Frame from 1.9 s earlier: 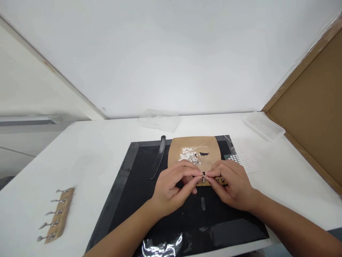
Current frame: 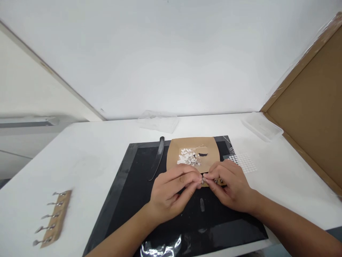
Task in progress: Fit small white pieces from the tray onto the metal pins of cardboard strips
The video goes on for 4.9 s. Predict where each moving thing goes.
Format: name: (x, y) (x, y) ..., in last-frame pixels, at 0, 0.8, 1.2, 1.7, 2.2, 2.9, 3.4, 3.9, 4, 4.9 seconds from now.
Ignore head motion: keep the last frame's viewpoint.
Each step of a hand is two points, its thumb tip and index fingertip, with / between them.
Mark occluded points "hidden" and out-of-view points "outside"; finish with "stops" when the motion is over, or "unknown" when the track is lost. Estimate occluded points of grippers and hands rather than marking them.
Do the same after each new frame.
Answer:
clear artificial nail tip: (203, 178) (204, 170) (203, 173) (202, 178) (202, 178) (204, 183) (203, 183) (206, 187) (206, 186) (203, 183)
left hand: (196, 180)/(203, 184) (180, 157)/(187, 152) (200, 176)/(205, 171) (199, 177)/(204, 178) (198, 177)/(203, 177) (201, 185)/(204, 186) (201, 186)/(203, 184) (202, 187)/(205, 185) (203, 191)/(208, 191) (201, 190)/(205, 191)
right hand: (207, 178)/(208, 181) (209, 170)/(210, 174) (206, 174)/(207, 176) (204, 179)/(205, 182) (205, 179)/(206, 180) (202, 186)/(208, 187) (203, 186)/(205, 181) (203, 198)/(208, 181) (203, 204)/(207, 182) (204, 193)/(207, 180)

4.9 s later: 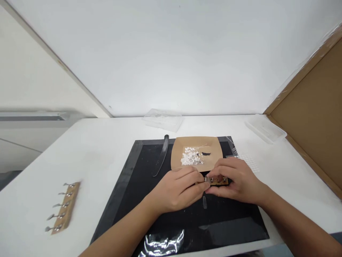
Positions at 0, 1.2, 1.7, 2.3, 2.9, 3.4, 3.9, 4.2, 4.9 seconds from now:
left hand: (205, 187)/(208, 187) (202, 181)/(205, 182) (207, 187)/(205, 189) (208, 190)/(210, 187) (206, 186)/(212, 181) (204, 184)/(209, 181) (198, 196)/(204, 181) (197, 197)/(205, 180) (195, 197)/(204, 182)
right hand: (207, 190)/(210, 178) (211, 187)/(216, 177) (211, 185)/(216, 176) (210, 185)/(216, 176) (211, 185)/(215, 177) (211, 188)/(214, 176) (213, 180)/(216, 182) (213, 179)/(219, 182) (216, 177)/(220, 183)

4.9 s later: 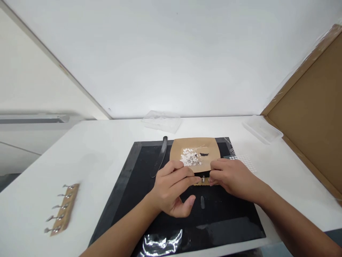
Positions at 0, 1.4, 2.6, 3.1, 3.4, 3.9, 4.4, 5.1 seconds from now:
black curved nail file: (162, 156) (162, 156) (162, 156) (162, 156) (163, 151) (162, 153) (153, 145) (195, 157)
clear artificial nail tip: (203, 202) (203, 203) (204, 173) (208, 162) (216, 156) (220, 151) (214, 155) (212, 162)
left hand: (192, 196)/(201, 182) (205, 206)/(200, 204) (200, 173)/(203, 177) (178, 153)/(176, 161) (149, 156)/(153, 159) (162, 159)/(158, 167) (145, 156)/(150, 155) (189, 165)/(197, 160)
right hand: (214, 177)/(218, 183) (214, 166)/(212, 166) (200, 178)/(206, 177) (211, 163)/(209, 166) (218, 155)/(220, 159) (222, 153)/(224, 156) (217, 156)/(219, 160) (217, 165)/(218, 166)

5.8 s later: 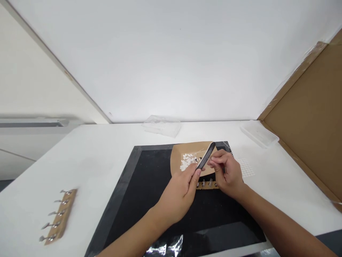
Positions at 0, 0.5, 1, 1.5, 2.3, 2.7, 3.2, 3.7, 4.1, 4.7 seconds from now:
black curved nail file: (203, 161) (201, 161) (198, 161) (199, 162) (196, 161) (198, 160) (198, 160) (198, 160) (197, 160) (162, 147)
clear artificial nail tip: (208, 161) (205, 160) (204, 157) (203, 157) (201, 159) (202, 157) (202, 157) (201, 158) (200, 159) (206, 153)
left hand: (200, 169)/(202, 177) (195, 170)/(197, 177) (194, 170)/(195, 178) (193, 173)/(193, 179) (192, 171)/(192, 179) (192, 171)/(192, 179) (192, 172)/(192, 178) (192, 172)/(191, 180) (191, 173)/(191, 180) (160, 154)/(159, 162)
right hand: (213, 162)/(213, 164) (208, 159)/(210, 166) (208, 155)/(211, 161) (206, 157)/(208, 166) (204, 157)/(207, 166) (204, 157)/(206, 165) (205, 157)/(206, 165) (205, 157)/(207, 165) (204, 157)/(206, 166) (209, 154)/(212, 160)

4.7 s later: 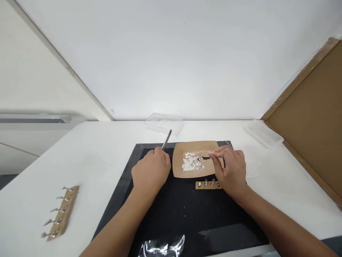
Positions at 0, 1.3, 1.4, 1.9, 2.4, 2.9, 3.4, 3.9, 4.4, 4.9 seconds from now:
black curved nail file: (164, 145) (168, 148) (166, 158) stops
clear artificial nail tip: (209, 153) (202, 172) (201, 175) (208, 175) (208, 178) (207, 179) (207, 180) (208, 182) (210, 181) hidden
left hand: (162, 152)/(161, 160) (164, 152)/(163, 156) (172, 152)/(172, 151) (198, 180)/(211, 175) (201, 178)/(207, 177) (199, 179)/(208, 175) (204, 182)/(204, 183) (204, 180)/(200, 188) (204, 185)/(211, 184) (209, 193)/(217, 184)
right hand: (213, 153)/(215, 159) (203, 173)/(209, 178) (203, 175)/(209, 179) (207, 172)/(216, 176) (203, 191)/(214, 184) (203, 186)/(215, 191) (206, 182)/(213, 186) (204, 188)/(211, 184) (206, 193)/(214, 189) (205, 211)/(218, 195)

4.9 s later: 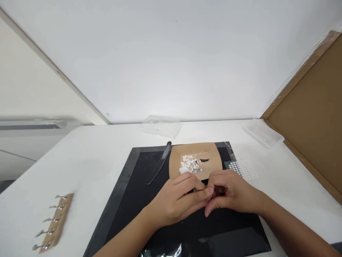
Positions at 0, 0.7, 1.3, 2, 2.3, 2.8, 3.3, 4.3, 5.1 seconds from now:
clear artificial nail tip: hidden hidden (205, 185) (207, 185) (207, 186) (208, 187) (202, 177) (205, 181) (203, 188)
left hand: (206, 199)/(214, 191) (205, 193)/(211, 189) (203, 189)/(204, 185) (207, 187)/(205, 189) (207, 190)/(205, 192) (207, 191)/(203, 194) (203, 178)/(202, 174) (206, 181)/(201, 183) (199, 212)/(202, 219)
right hand: (202, 219)/(216, 201) (201, 204)/(213, 195) (204, 194)/(207, 186) (211, 186)/(209, 185) (213, 186)/(212, 187) (212, 186)/(213, 187) (220, 160)/(216, 158) (204, 192)/(205, 180) (219, 200)/(223, 189)

